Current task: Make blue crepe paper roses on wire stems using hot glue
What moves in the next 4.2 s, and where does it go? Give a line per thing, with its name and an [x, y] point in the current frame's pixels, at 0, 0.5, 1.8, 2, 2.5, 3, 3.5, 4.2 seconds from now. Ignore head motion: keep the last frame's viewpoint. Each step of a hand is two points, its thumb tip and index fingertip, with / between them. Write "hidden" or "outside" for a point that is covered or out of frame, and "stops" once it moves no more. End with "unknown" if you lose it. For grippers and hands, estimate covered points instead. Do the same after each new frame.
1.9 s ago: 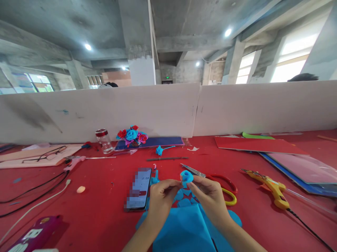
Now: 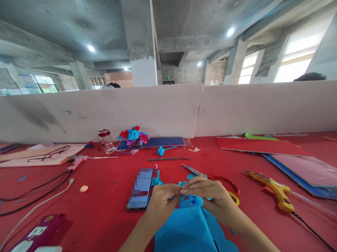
blue paper rose on wire stem: [192, 201] [194, 191] [175, 164] [173, 163] [174, 163] [176, 164] [178, 165] [179, 165]
yellow hot glue gun: [275, 188] [275, 188] [275, 188] [275, 188] [255, 174] [238, 163] [210, 175] [209, 177]
left hand: [183, 190]/[190, 200] [183, 191]/[193, 195] [177, 179]/[178, 182] [177, 178]/[177, 180] [177, 180]/[177, 181] [180, 182]/[179, 182] [183, 184]/[182, 185] [185, 185]/[183, 187]
right hand: [191, 198]/[181, 191] [189, 199]/[181, 188] [189, 214]/[188, 214] [210, 195]/[206, 193] unknown

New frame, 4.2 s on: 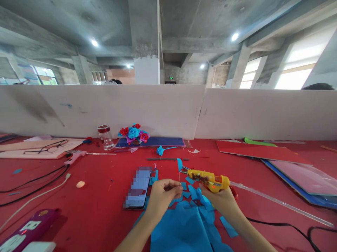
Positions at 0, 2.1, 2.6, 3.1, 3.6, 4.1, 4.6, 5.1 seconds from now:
blue paper rose on wire stem: [180, 166] [173, 162] [174, 161] [175, 163] [178, 164] [179, 165] [189, 174] [192, 175]
yellow hot glue gun: [211, 179] [263, 194] stops
blue crepe paper petal: [182, 214] [182, 214] [182, 207] [186, 177] [193, 179] [192, 180] [194, 178] [195, 176]
left hand: [185, 186]/[182, 188] [175, 180]/[176, 180] [176, 180]/[176, 180] [177, 180]/[177, 181] [180, 183]/[181, 184] [181, 185]/[181, 185] [187, 193]/[188, 193] [186, 194]/[188, 196]
right hand: [199, 184]/[201, 186] [188, 220]/[189, 217] [188, 211]/[183, 211] [187, 177]/[189, 187] [189, 179]/[194, 183] [190, 177]/[190, 179] [193, 176]/[194, 180] [196, 177]/[194, 178]

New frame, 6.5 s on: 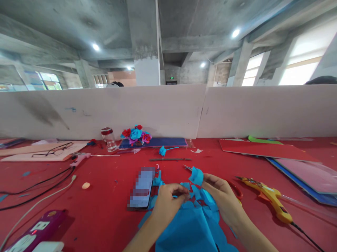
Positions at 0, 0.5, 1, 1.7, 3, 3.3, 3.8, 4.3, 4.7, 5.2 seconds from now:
blue paper rose on wire stem: [196, 176] [196, 176] [197, 177] [197, 179] [199, 185] [199, 185] [196, 199] [201, 194] [200, 192] [200, 191]
blue crepe paper petal: [197, 176] [196, 175] [198, 176] [198, 178] [201, 185] [200, 185] [197, 202] [202, 197] [202, 194] [202, 192]
left hand: [188, 194]/[191, 196] [188, 196]/[194, 194] [188, 196]/[195, 194] [178, 188]/[186, 186] [177, 192]/[184, 186] [177, 190]/[185, 185] [184, 190]/[191, 193] [187, 192]/[194, 195] [186, 192]/[193, 195] [185, 191]/[191, 193]
right hand: [198, 179]/[194, 177] [195, 180]/[194, 181] [195, 180]/[199, 189] [198, 181]/[196, 173] [197, 186]/[195, 188] [196, 187]/[193, 179] [202, 194]/[198, 184] [203, 192]/[198, 191] stops

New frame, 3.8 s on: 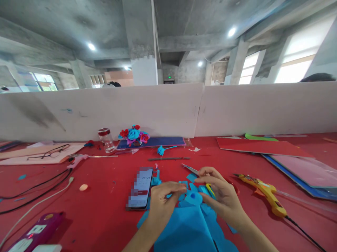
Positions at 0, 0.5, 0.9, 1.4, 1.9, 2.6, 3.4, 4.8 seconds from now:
blue paper rose on wire stem: [193, 197] [198, 192] [197, 190] [197, 189] [197, 192] [189, 171] [195, 178] [197, 183]
blue crepe paper petal: [194, 200] [199, 194] [199, 192] [199, 190] [197, 192] hidden hidden hidden
left hand: [182, 188]/[188, 191] [184, 190]/[191, 193] [184, 190]/[190, 193] [183, 189]/[189, 191] [184, 189]/[191, 192] [181, 182]/[182, 183] [185, 187]/[187, 187] [185, 190]/[189, 189]
right hand: [199, 192]/[195, 182] [200, 190]/[195, 189] [199, 190]/[195, 192] [199, 189]/[195, 191] [198, 192]/[194, 196] [195, 182]/[192, 180] [197, 184]/[198, 181] [197, 186]/[198, 187]

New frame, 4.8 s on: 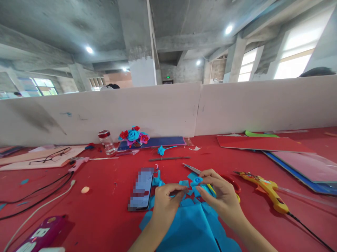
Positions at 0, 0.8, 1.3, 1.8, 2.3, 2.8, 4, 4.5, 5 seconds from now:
blue paper rose on wire stem: [196, 182] [196, 181] [191, 195] [172, 162] [173, 159] [172, 160] [171, 156] [175, 158] [183, 163]
scissors with red and yellow handles: [209, 179] [209, 179] [209, 179] [209, 179] [207, 177] [208, 169] [211, 181] [207, 186] [207, 186]
left hand: [185, 189]/[189, 188] [190, 191]/[193, 192] [187, 191]/[191, 193] [182, 182]/[180, 181] [178, 178]/[179, 177] [180, 179]/[180, 178] [175, 174]/[175, 173] [177, 176]/[179, 176] [182, 181]/[184, 183]
right hand: [197, 185]/[198, 186] [198, 184]/[198, 187] [235, 171]/[230, 168] [258, 202]/[256, 199] [220, 187]/[217, 183] [206, 181]/[208, 170] [211, 185]/[216, 187] [259, 186]/[262, 185] unknown

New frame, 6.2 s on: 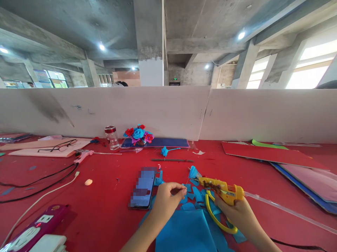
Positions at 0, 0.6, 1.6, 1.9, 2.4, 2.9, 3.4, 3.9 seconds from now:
yellow hot glue gun: [226, 190] [227, 191] [233, 193] [234, 193] [235, 193] [234, 193] [235, 194] [238, 194]
left hand: [187, 189]/[189, 192] [187, 187]/[188, 190] [193, 190]/[193, 192] [193, 191]/[194, 195] [193, 191]/[195, 196] [193, 193]/[196, 199] [190, 190]/[192, 189] [193, 190]/[194, 192]

